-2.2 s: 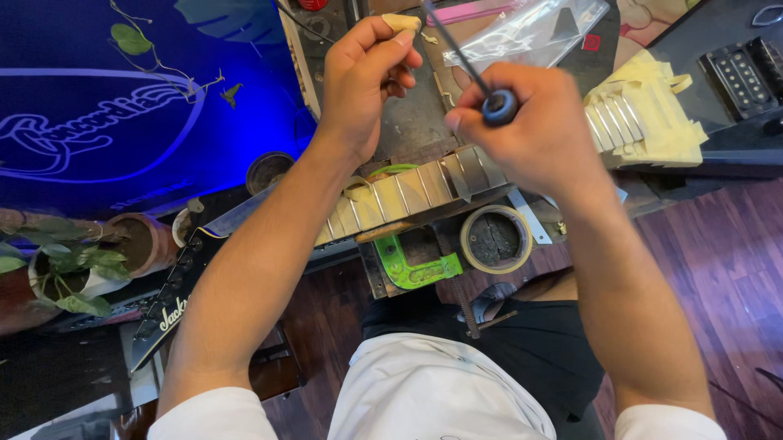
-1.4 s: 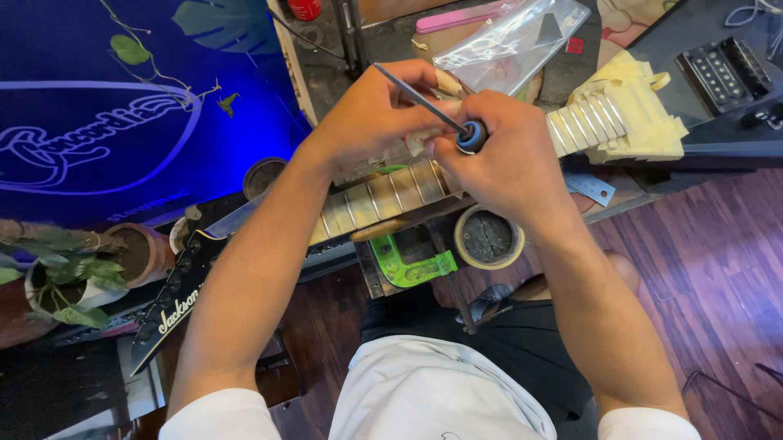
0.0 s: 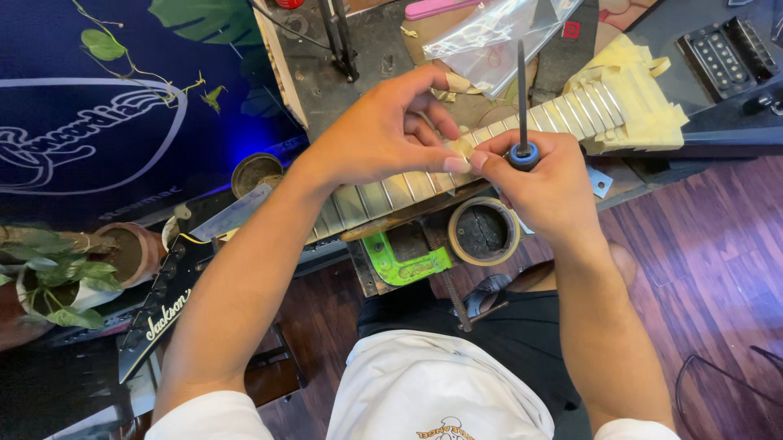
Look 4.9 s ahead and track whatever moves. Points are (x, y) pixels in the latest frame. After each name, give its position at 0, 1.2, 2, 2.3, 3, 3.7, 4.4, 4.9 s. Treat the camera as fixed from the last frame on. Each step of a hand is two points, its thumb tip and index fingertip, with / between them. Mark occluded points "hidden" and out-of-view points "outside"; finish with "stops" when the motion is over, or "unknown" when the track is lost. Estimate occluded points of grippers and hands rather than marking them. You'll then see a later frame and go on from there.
metal file with blue and black handle: (524, 128) (500, 166) (521, 176) (498, 185) (493, 188) (493, 188) (481, 199) (477, 196)
strip of masking tape: (462, 156) (451, 162) (443, 164) (436, 169) stops
left hand: (462, 170)/(457, 99) (455, 148)/(458, 130) (444, 138)/(433, 125) (431, 141)/(424, 123) (427, 142)/(421, 123) (429, 140)/(421, 124) (427, 144)/(421, 131) (427, 142)/(421, 131)
right hand: (474, 156)/(476, 166) (449, 175)/(467, 161) (464, 188)/(465, 198) (450, 196)/(450, 206) (444, 195)/(445, 208) stops

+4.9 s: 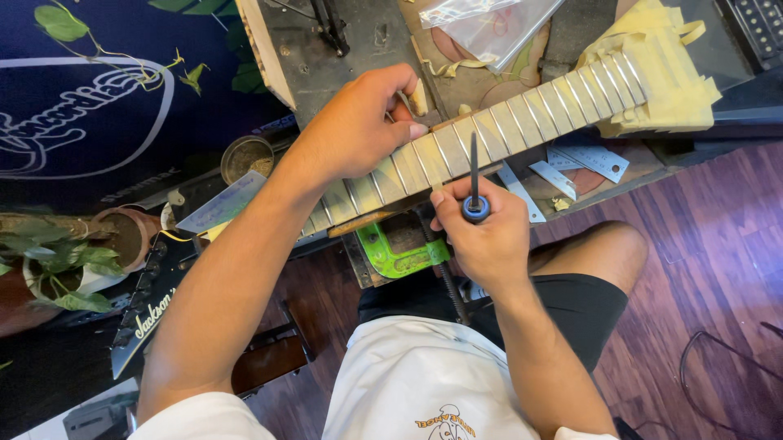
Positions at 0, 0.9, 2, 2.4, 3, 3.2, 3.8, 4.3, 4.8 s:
metal file with blue and black handle: (475, 189) (550, 231) (517, 237) (498, 251) (478, 250) stops
left hand: (420, 129)/(413, 117) (427, 192)/(432, 135) (445, 174)/(417, 120) (442, 194)/(416, 137) (418, 200)/(409, 200) (416, 198)/(418, 196) (421, 198)/(410, 192) (423, 198)/(412, 188) (424, 197)/(414, 200)
right hand: (438, 193)/(439, 207) (506, 250)/(516, 227) (519, 294)/(541, 234) (512, 304)/(516, 256) (500, 305)/(486, 262) (496, 304)/(491, 259) (497, 313)/(484, 263) (510, 320)/(485, 273) (497, 314)/(487, 269)

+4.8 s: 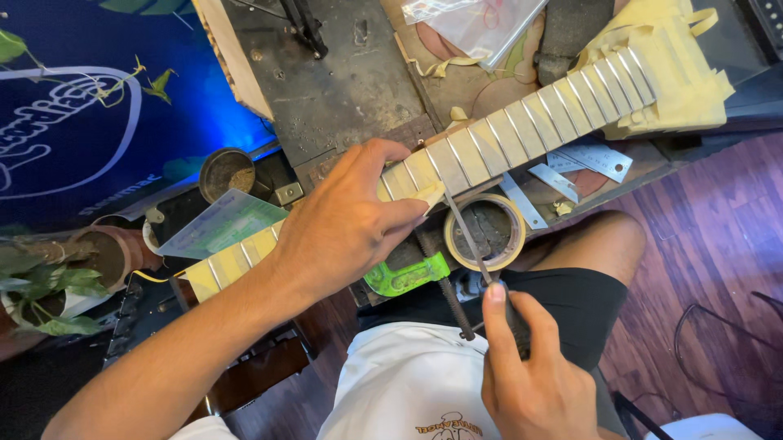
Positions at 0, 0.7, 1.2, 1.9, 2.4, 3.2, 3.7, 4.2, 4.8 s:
metal file with blue and black handle: (483, 271) (480, 257) (483, 270) (475, 256) (473, 247) (452, 201) (449, 193) (528, 253) (493, 274)
left hand: (423, 215)/(413, 218) (416, 217)/(414, 214) (418, 220)/(417, 218) (416, 218)/(413, 220) (420, 217)/(409, 214) (423, 214)/(409, 209) (425, 214)/(408, 204) (426, 212)/(415, 172) (412, 218)/(418, 211)
right hand: (508, 335)/(495, 288) (498, 318)/(499, 273) (497, 328)/(503, 283) (490, 318)/(489, 277) (493, 322)/(482, 269) (461, 272)/(458, 209) (457, 266)/(455, 196) (543, 319)/(557, 262) (525, 330)/(512, 273)

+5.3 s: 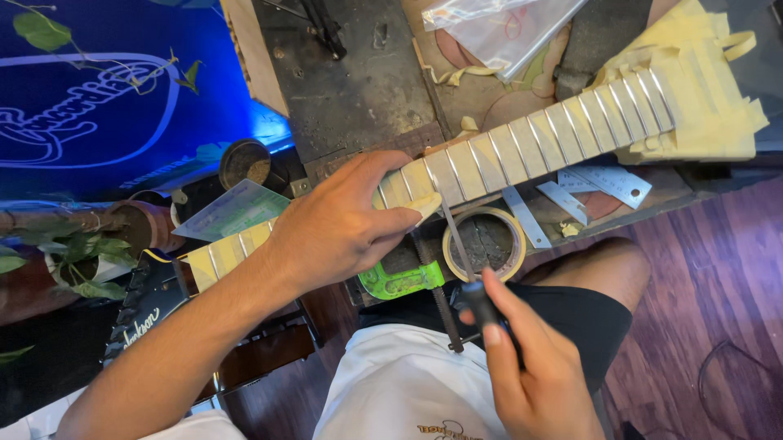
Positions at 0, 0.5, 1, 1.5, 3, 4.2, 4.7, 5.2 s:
metal file with blue and black handle: (469, 271) (449, 215) (450, 217) (467, 268) (444, 209) (456, 237) (447, 218) (449, 223)
right hand: (494, 330)/(491, 273) (473, 272)/(466, 217) (474, 279)/(472, 220) (492, 329)/(489, 270) (458, 269)/(454, 212) (484, 293)/(479, 238) (473, 275)/(470, 219) (474, 279)/(471, 227)

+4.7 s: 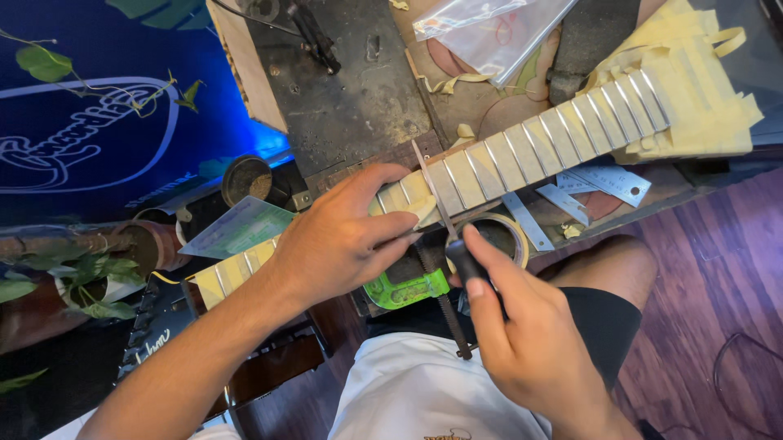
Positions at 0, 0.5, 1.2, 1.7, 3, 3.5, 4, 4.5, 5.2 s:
metal file with blue and black handle: (450, 230) (452, 235) (475, 284) (474, 268) (452, 237) (465, 271) (471, 306) (454, 267) (445, 244)
left hand: (413, 233)/(411, 223) (413, 234)/(408, 225) (408, 237)/(407, 236) (413, 238)/(412, 236) (417, 230)/(405, 213) (413, 242)/(406, 217) (404, 252)/(401, 247) (407, 239)/(402, 228) (405, 241)/(402, 229)
right hand: (478, 285)/(473, 229) (480, 290)/(474, 237) (497, 351)/(495, 291) (501, 328)/(494, 271) (478, 297)/(474, 235) (492, 331)/(486, 270) (488, 366)/(485, 315) (462, 333)/(454, 275) (456, 320)/(447, 258)

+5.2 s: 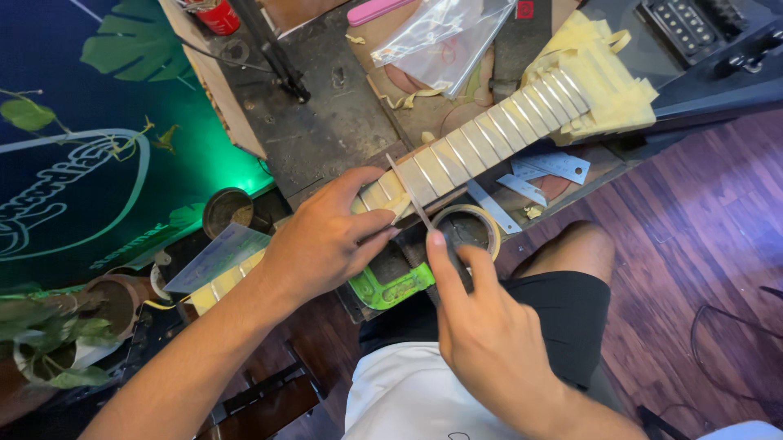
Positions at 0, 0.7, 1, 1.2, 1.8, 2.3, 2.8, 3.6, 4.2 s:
metal file with blue and black handle: (431, 229) (450, 260) (432, 240) (448, 263) (452, 265) (444, 265) (446, 257) (434, 243) (427, 223)
right hand: (451, 297)/(434, 239) (463, 320)/(458, 265) (446, 299)/(440, 245) (464, 316)/(460, 273) (477, 327)/(455, 280) (464, 316)/(457, 274) (461, 309)/(459, 261) (448, 298)/(445, 248) (460, 293)/(425, 232)

